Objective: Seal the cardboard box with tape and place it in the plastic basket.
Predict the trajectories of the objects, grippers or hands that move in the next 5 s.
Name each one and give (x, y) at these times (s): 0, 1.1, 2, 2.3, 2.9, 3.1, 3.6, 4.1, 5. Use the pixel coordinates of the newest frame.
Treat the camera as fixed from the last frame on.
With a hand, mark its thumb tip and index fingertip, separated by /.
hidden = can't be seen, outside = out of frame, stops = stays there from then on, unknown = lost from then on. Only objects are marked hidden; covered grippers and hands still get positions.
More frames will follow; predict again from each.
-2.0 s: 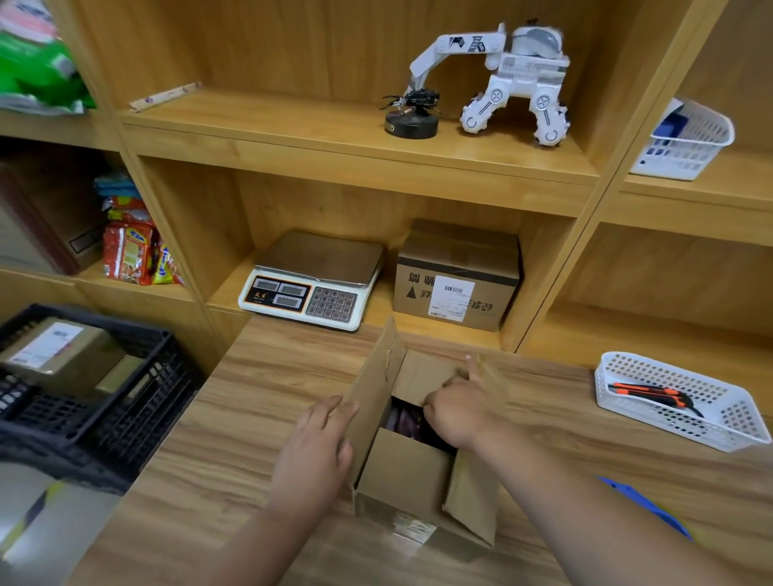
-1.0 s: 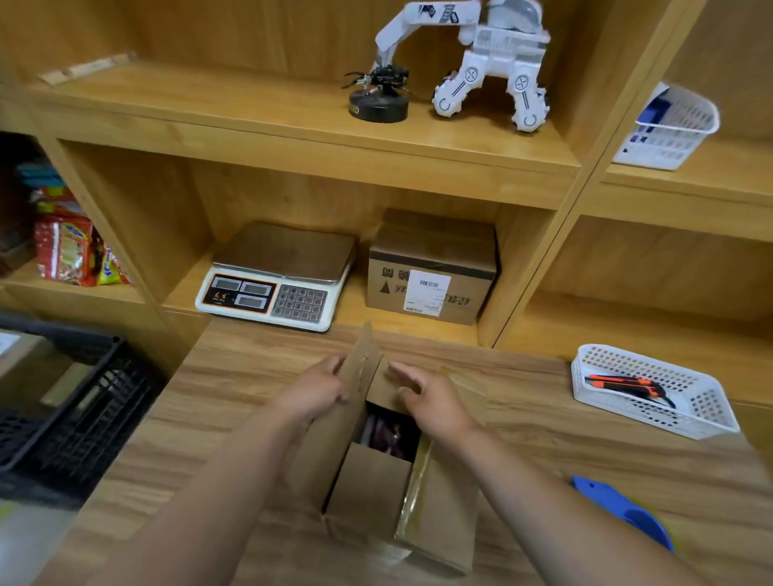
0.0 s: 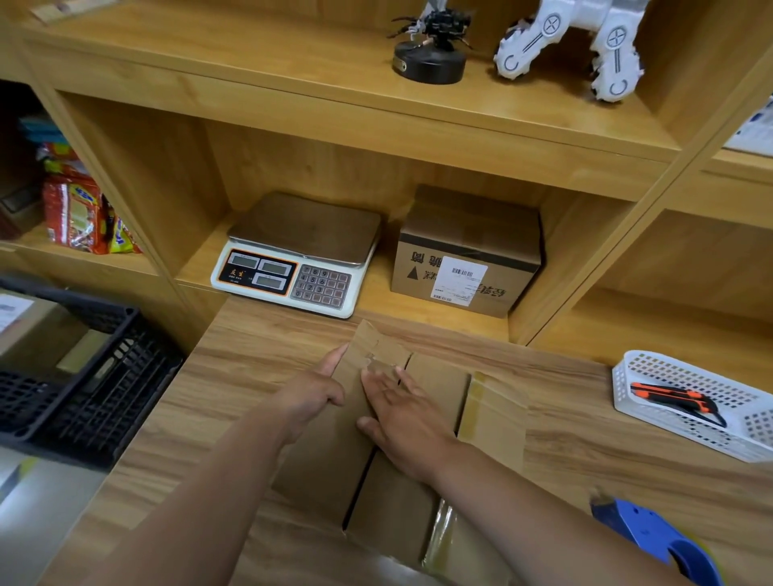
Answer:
small brown cardboard box: (405, 465) (403, 457) (405, 457) (428, 483) (447, 487) (445, 487) (434, 504) (428, 525) (436, 518)
left hand: (343, 399)/(357, 340) (375, 346)/(373, 353) (374, 339)/(373, 348) (386, 373)/(402, 382) (455, 534)/(438, 438) (446, 542)/(438, 442) (400, 514)/(416, 429) (415, 476)/(418, 421) (488, 505)/(489, 454)
right hand: (352, 412)/(360, 363) (370, 409)/(375, 350) (385, 410)/(385, 353) (458, 419)/(465, 375) (489, 457)/(502, 410) (486, 447)/(500, 397) (496, 485)/(536, 447) (497, 569)/outside (482, 537)/(496, 489)

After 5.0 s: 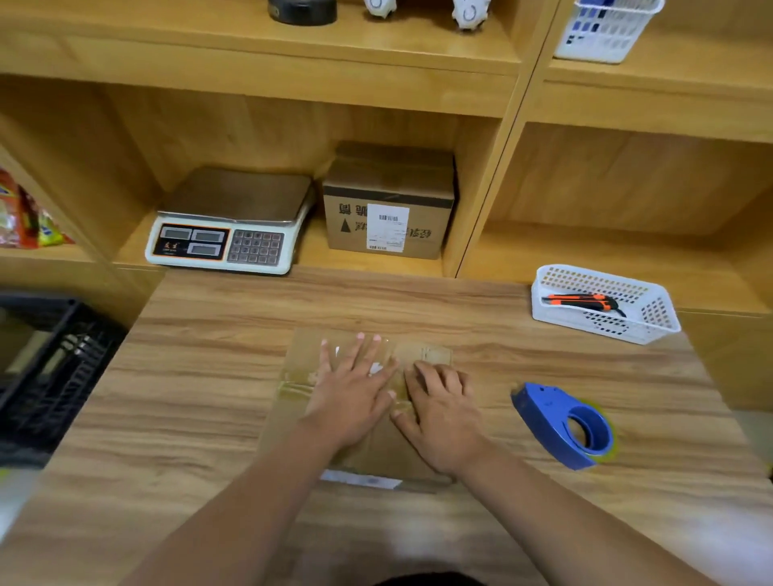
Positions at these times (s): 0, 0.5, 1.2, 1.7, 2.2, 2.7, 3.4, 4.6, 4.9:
blue tape dispenser: (564, 425) (564, 425) (550, 414) (525, 388) (509, 381) (529, 389) (537, 387) (559, 425) (559, 425)
first strip of clear tape: hidden hidden hidden hidden hidden (538, 387) (540, 385) (457, 373) (440, 363)
left hand: (395, 385)/(399, 350) (402, 388)/(388, 335) (500, 394)/(468, 338) (521, 387)/(520, 332) (504, 367)/(516, 370) (496, 364)/(508, 373) (491, 360)/(503, 374) (425, 359)/(433, 353) (411, 351)/(418, 344)
right hand: (394, 413)/(411, 380) (428, 392)/(441, 344) (559, 426)/(569, 419) (555, 423)/(557, 391) (554, 419)/(551, 395) (590, 391)/(591, 399) (577, 383)/(587, 387) (510, 383)/(507, 388) (450, 363)/(450, 365)

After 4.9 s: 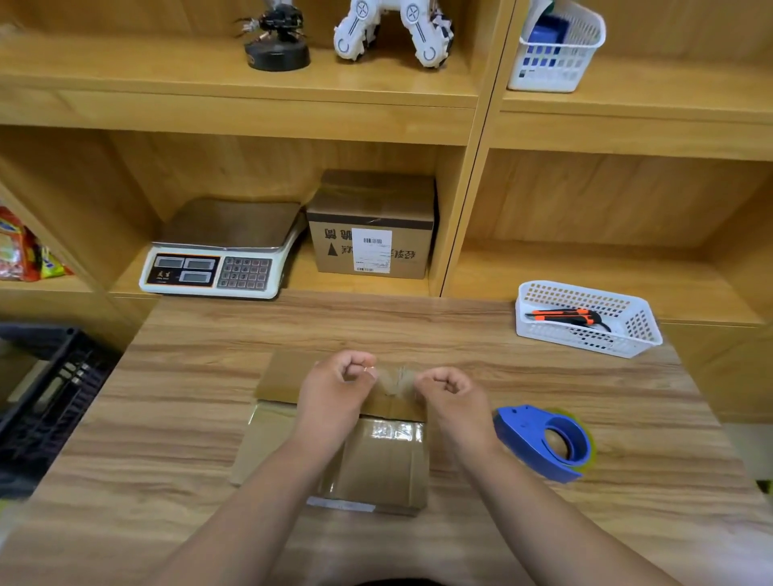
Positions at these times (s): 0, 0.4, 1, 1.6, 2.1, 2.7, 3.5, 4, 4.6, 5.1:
blue tape dispenser: (545, 442) (545, 442) (545, 442) (545, 442) (545, 442) (545, 442) (541, 434) (479, 389) (442, 384) (453, 411)
first strip of clear tape: (396, 381) (387, 373) (385, 374) (387, 372) (382, 371) (382, 371) (395, 380) hidden hidden hidden
left hand: (375, 369)/(380, 362) (362, 365)/(372, 351) (364, 379)/(368, 359) (370, 374)/(362, 338) (372, 359)/(368, 347) (390, 377)/(368, 348) (357, 356)/(363, 334) (415, 380)/(399, 327) (402, 366)/(411, 338) (400, 363)/(402, 373)
right hand: (416, 381)/(414, 383) (408, 369)/(404, 372) (403, 390)/(412, 377) (404, 400)/(413, 376) (398, 367)/(406, 361) (395, 365)/(409, 363) (529, 450)/(545, 428) (490, 418)/(502, 396) (453, 422)/(462, 395) (475, 409)/(472, 404)

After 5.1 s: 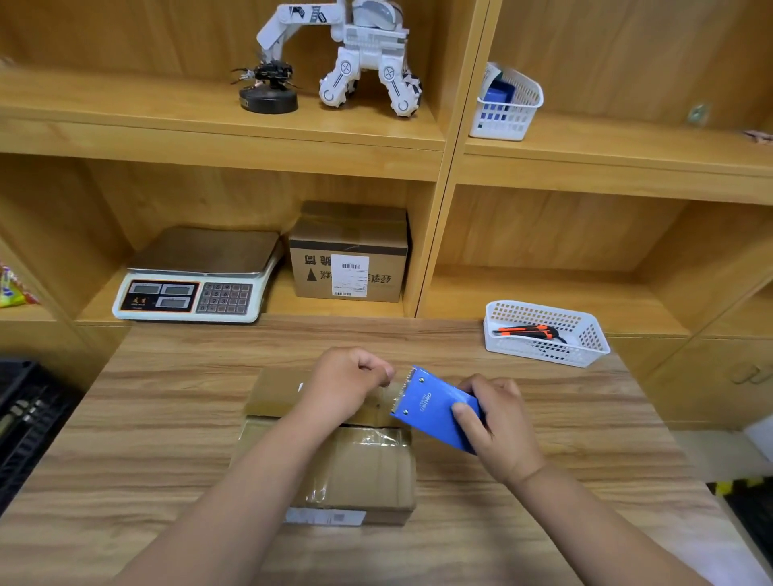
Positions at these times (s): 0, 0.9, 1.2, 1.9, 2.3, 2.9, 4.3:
blue tape dispenser: (438, 411) (469, 412) (459, 402) (458, 377) (493, 434) (497, 430) (497, 430)
second strip of clear tape: hidden (386, 379) (388, 377) (409, 373) (376, 356) (376, 351) (372, 385)
left hand: (390, 368)/(393, 375) (352, 350)/(354, 356) (359, 346)/(366, 352) (391, 345)/(389, 356) (367, 325)/(372, 321) (351, 328)/(358, 322) (342, 374)/(340, 374)
right hand: (459, 403)/(455, 402) (477, 397)/(487, 407) (465, 389)/(492, 408) (461, 362)/(488, 379) (478, 433)/(501, 433) (398, 352)/(400, 352) (393, 386)/(406, 371)

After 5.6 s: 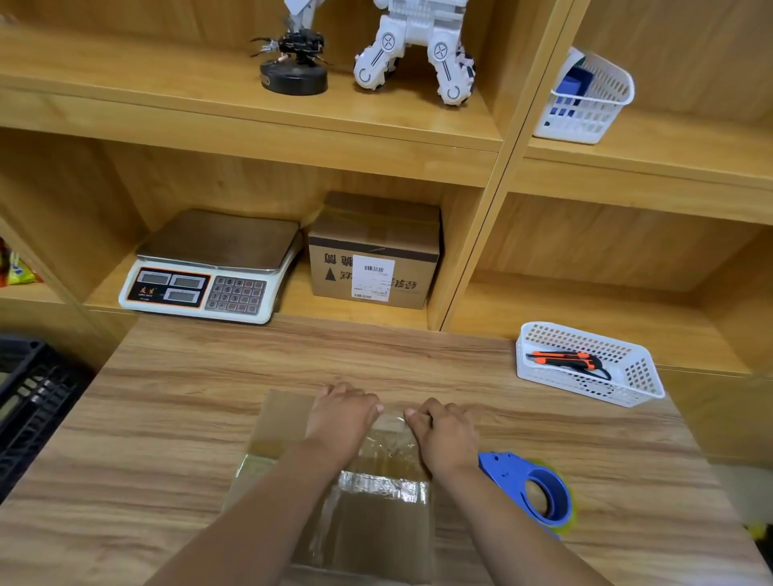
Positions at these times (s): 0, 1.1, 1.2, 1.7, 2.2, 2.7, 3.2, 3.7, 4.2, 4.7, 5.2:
blue tape dispenser: (529, 489) (529, 489) (529, 489) (529, 489) (529, 489) (523, 492) (526, 489) (498, 446) (424, 477) (420, 475) (393, 473)
left hand: (381, 401)/(376, 404) (380, 425)/(367, 406) (378, 449)/(365, 397) (365, 462)/(344, 386) (331, 483)/(295, 394) (316, 448)/(295, 398) (309, 443)/(297, 399) (293, 451)/(296, 413) (285, 458)/(293, 409) (349, 436)/(365, 459) (328, 443)/(324, 456)
right hand: (409, 405)/(420, 411) (399, 413)/(400, 409) (386, 434)/(401, 409) (390, 453)/(407, 404) (394, 439)/(425, 394) (492, 505)/(505, 484) (522, 518)/(529, 502) (520, 438)/(530, 455) (453, 449)/(450, 458) (445, 454)/(445, 458) (401, 426)/(426, 460)

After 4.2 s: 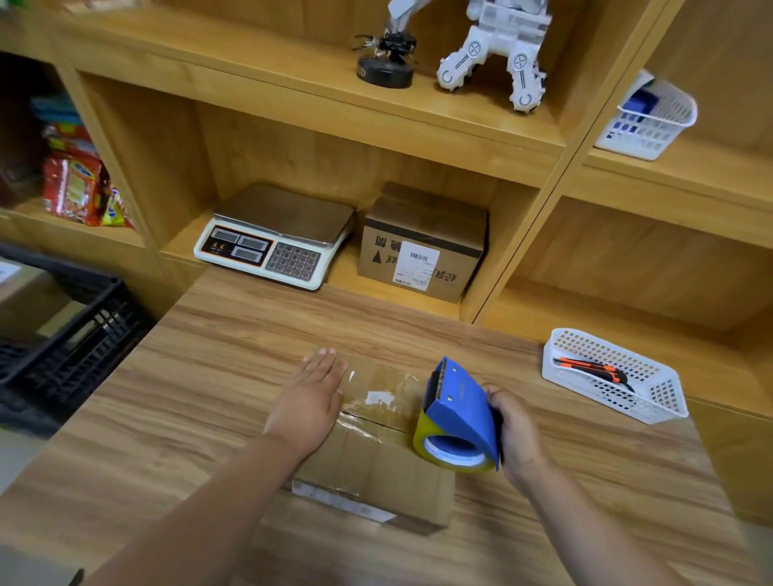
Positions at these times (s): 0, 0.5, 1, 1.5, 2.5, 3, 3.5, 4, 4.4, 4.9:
blue tape dispenser: (458, 417) (454, 414) (431, 408) (409, 409) (383, 407) (384, 409) (392, 406) (451, 417) (537, 462) (528, 472)
left hand: (337, 387)/(342, 355) (396, 373)/(406, 398) (376, 379)/(374, 386) (273, 364)/(266, 377) (283, 396)/(274, 404) (270, 393)/(276, 396) (336, 363)/(335, 333) (334, 373)/(342, 338) (340, 368)/(345, 349) (342, 368)/(347, 350)
right hand: (486, 398)/(482, 407) (479, 398)/(476, 407) (442, 372)/(460, 405) (415, 376)/(436, 395) (385, 365)/(410, 384) (384, 367)/(410, 389) (374, 404)/(400, 367) (453, 439)/(442, 378) (533, 490)/(519, 425) (527, 495)/(514, 430)

